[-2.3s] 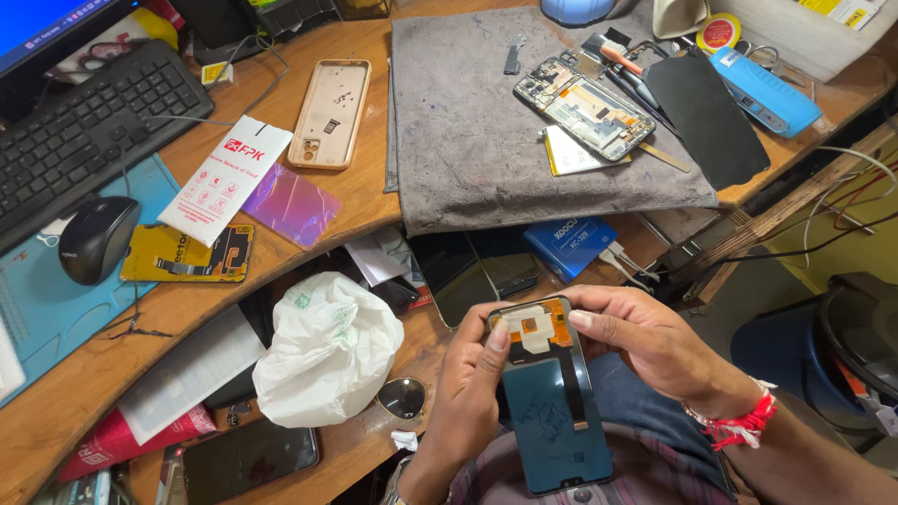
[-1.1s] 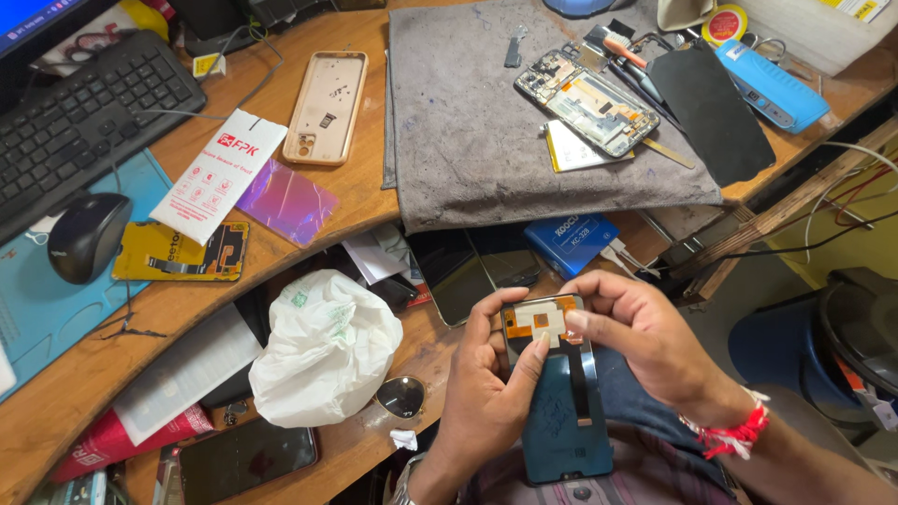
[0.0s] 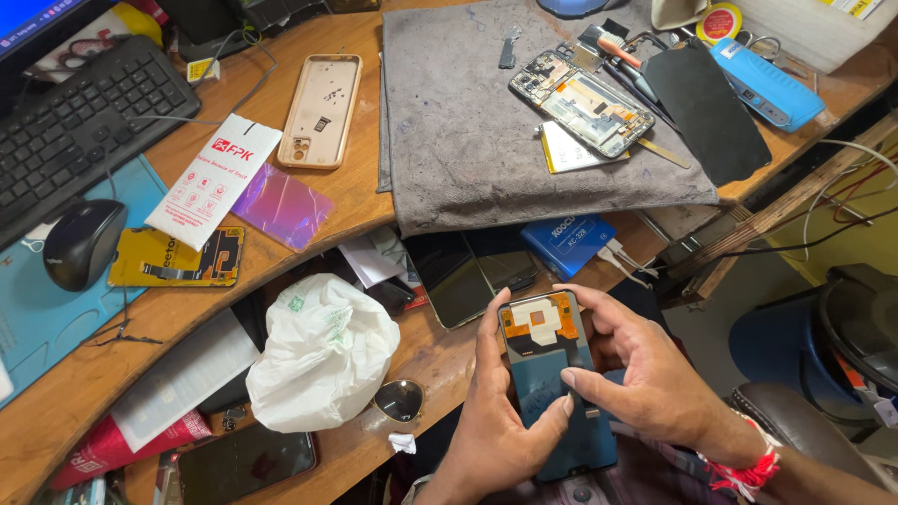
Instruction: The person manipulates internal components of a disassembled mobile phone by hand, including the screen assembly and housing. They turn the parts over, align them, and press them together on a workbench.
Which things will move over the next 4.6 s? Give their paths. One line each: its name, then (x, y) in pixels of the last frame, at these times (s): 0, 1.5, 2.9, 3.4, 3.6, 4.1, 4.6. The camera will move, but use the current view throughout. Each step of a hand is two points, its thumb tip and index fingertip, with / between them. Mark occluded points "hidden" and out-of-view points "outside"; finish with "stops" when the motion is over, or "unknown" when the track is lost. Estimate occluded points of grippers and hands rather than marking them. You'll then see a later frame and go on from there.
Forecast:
phone screen assembly: (556, 383) (559, 386) (531, 310) (398, 280) (399, 273) (478, 238) (357, 178)
open phone chassis with circuit board: (581, 104) (581, 104) (581, 104) (575, 65) (480, 122) (465, 120) (465, 120)
white phone battery with yellow edges: (575, 150) (575, 150) (575, 150) (575, 150) (575, 150) (575, 150) (606, 126)
left hand: (566, 402)/(505, 290) (514, 333)/(527, 311) (548, 356)/(533, 303) (434, 314)/(397, 271) (432, 300)/(397, 265) (509, 275)/(477, 234) (373, 190)/(344, 158)
right hand: (570, 382)/(554, 289) (571, 383)/(556, 278) (604, 173)/(636, 114) (579, 112)/(609, 23) (508, 162)/(490, 69) (545, 268)/(564, 185) (618, 157)/(584, 88)

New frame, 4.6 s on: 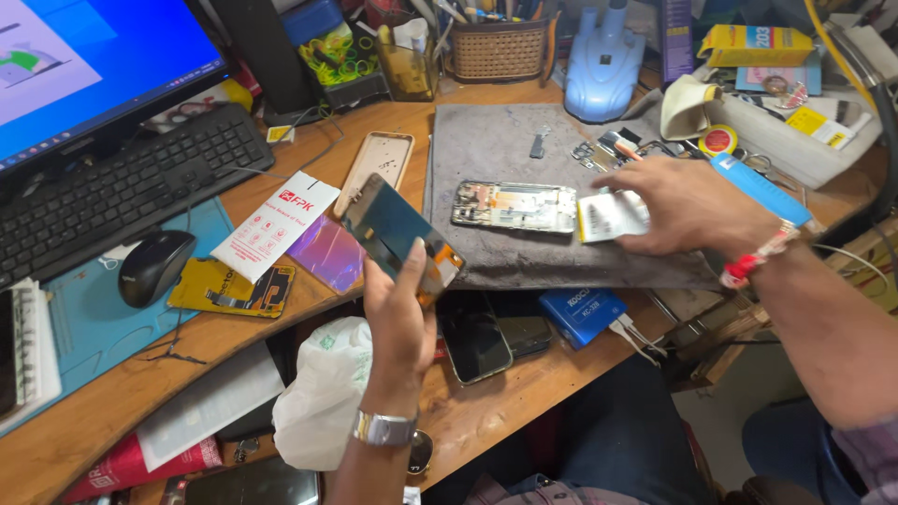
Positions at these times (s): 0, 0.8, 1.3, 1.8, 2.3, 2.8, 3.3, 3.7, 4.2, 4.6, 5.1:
phone screen assembly: (403, 238) (432, 192) (431, 190) (430, 194) (430, 191) (432, 192) (427, 194) (538, 213) (601, 212) (646, 210) (641, 215)
white phone battery with yellow edges: (613, 216) (523, 201) (516, 200) (527, 207) (508, 207) (506, 205) (523, 209) stops
left hand: (416, 250)/(394, 221) (442, 198)/(436, 181) (441, 198)/(433, 180) (441, 200)/(430, 178) (441, 201)/(426, 176) (443, 199)/(430, 178) (440, 199)/(423, 173) (519, 215)/(531, 209) (569, 218)/(590, 196) (609, 233)/(563, 183) (567, 197)/(575, 200)
right hand: (623, 242)/(596, 184) (531, 224)/(524, 214) (536, 225)/(520, 217) (529, 229)/(518, 198) (509, 213)/(494, 192) (512, 216)/(500, 199) (509, 206)/(485, 186) (534, 288)/(576, 179) (573, 273)/(646, 202) (607, 285)/(688, 206) (621, 256)/(637, 154)

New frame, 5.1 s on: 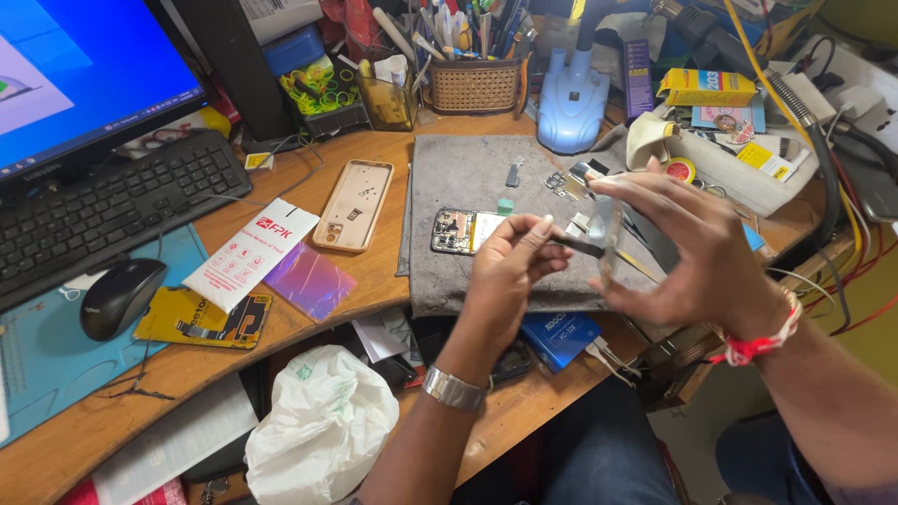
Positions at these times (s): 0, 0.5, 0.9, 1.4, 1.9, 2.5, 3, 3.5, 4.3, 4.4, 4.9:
phone screen assembly: (610, 241) (537, 221) (507, 222) (535, 202) (594, 230) (510, 219) (499, 221) (504, 226) (515, 232) (529, 232) (529, 232)
left hand: (542, 224)/(550, 227) (504, 238)/(501, 213) (480, 235)/(468, 218) (494, 214)/(480, 202) (547, 237)/(528, 215) (468, 242)/(471, 210) (456, 244)/(461, 210) (479, 264)/(461, 227) (497, 278)/(484, 249) (498, 276)/(483, 249) (497, 278)/(493, 244)
right hand: (593, 280)/(604, 186) (528, 246)/(531, 188) (510, 249)/(490, 193) (543, 234)/(512, 157) (617, 243)/(587, 156) (495, 247)/(478, 176) (485, 243)/(476, 178) (491, 253)/(477, 181) (498, 264)/(494, 224) (501, 282)/(501, 254) (501, 292)/(495, 260)

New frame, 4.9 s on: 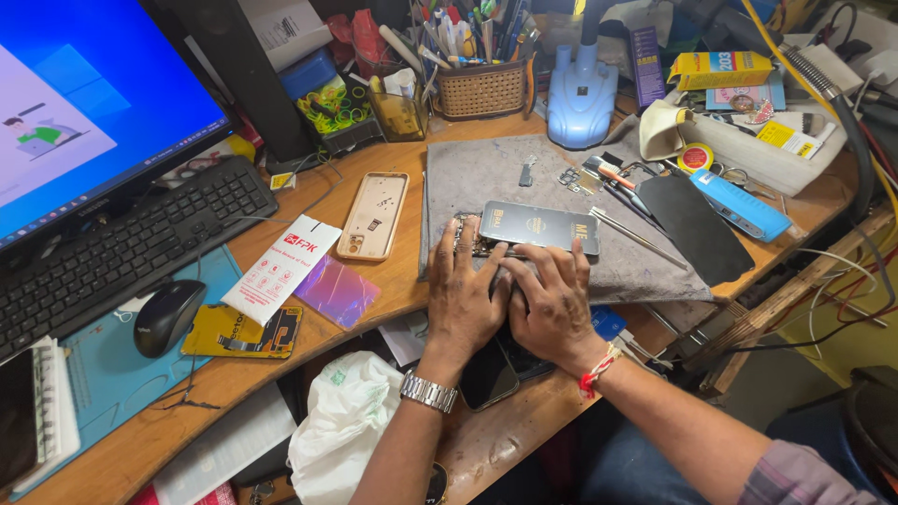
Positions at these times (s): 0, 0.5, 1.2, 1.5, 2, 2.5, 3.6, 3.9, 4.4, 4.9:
left hand: (510, 277)/(503, 242) (487, 276)/(478, 252) (489, 271)/(477, 246) (489, 276)/(477, 248) (491, 278)/(478, 249) (492, 280)/(476, 250) (489, 279)/(480, 245) (490, 280)/(483, 252) (475, 285)/(474, 254) (475, 285)/(480, 248)
right hand: (513, 289)/(505, 258) (511, 269)/(503, 241) (513, 269)/(503, 247) (518, 247)/(513, 196) (523, 258)/(510, 192) (519, 258)/(508, 189) (509, 254)/(493, 174) (507, 254)/(491, 172) (519, 254)/(502, 178) (515, 262)/(506, 209)

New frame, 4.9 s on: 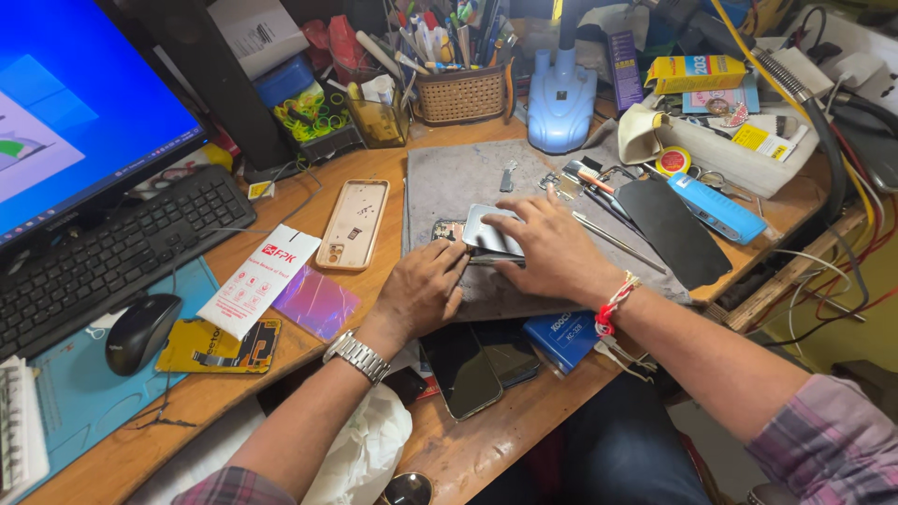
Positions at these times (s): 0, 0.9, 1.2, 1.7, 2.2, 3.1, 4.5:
phone screen assembly: (508, 234) (504, 240) (505, 242) (513, 243) (509, 238) (512, 239) (527, 246)
right hand: (498, 268)/(487, 216) (483, 257)/(465, 226) (484, 257)/(464, 227) (473, 259)/(456, 220) (506, 263)/(476, 196) (506, 264)/(478, 190) (487, 317)/(488, 247)

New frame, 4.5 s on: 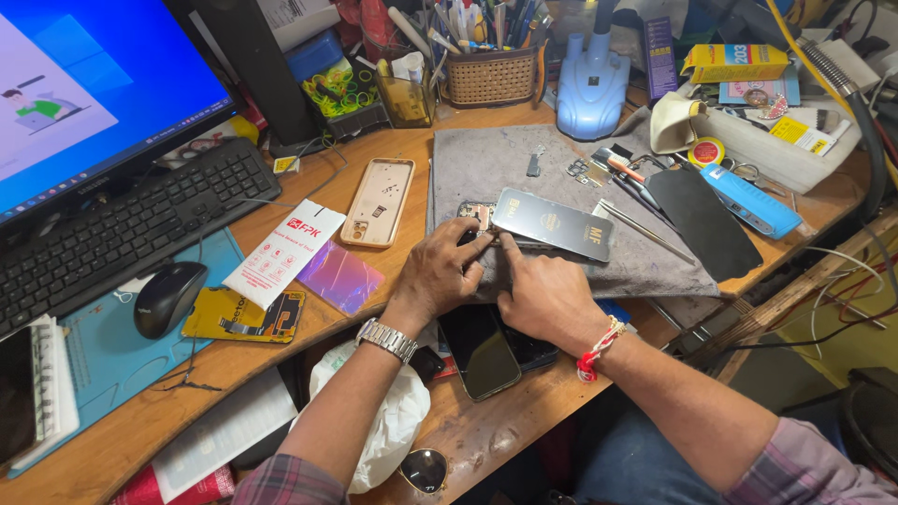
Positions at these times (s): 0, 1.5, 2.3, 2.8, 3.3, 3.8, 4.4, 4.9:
left hand: (476, 264)/(486, 237) (480, 269)/(484, 241) (478, 265)/(485, 238) (478, 264)/(479, 251) (471, 263)/(486, 236) (486, 235)/(447, 231) (492, 237)/(445, 231) (490, 239)/(444, 223)

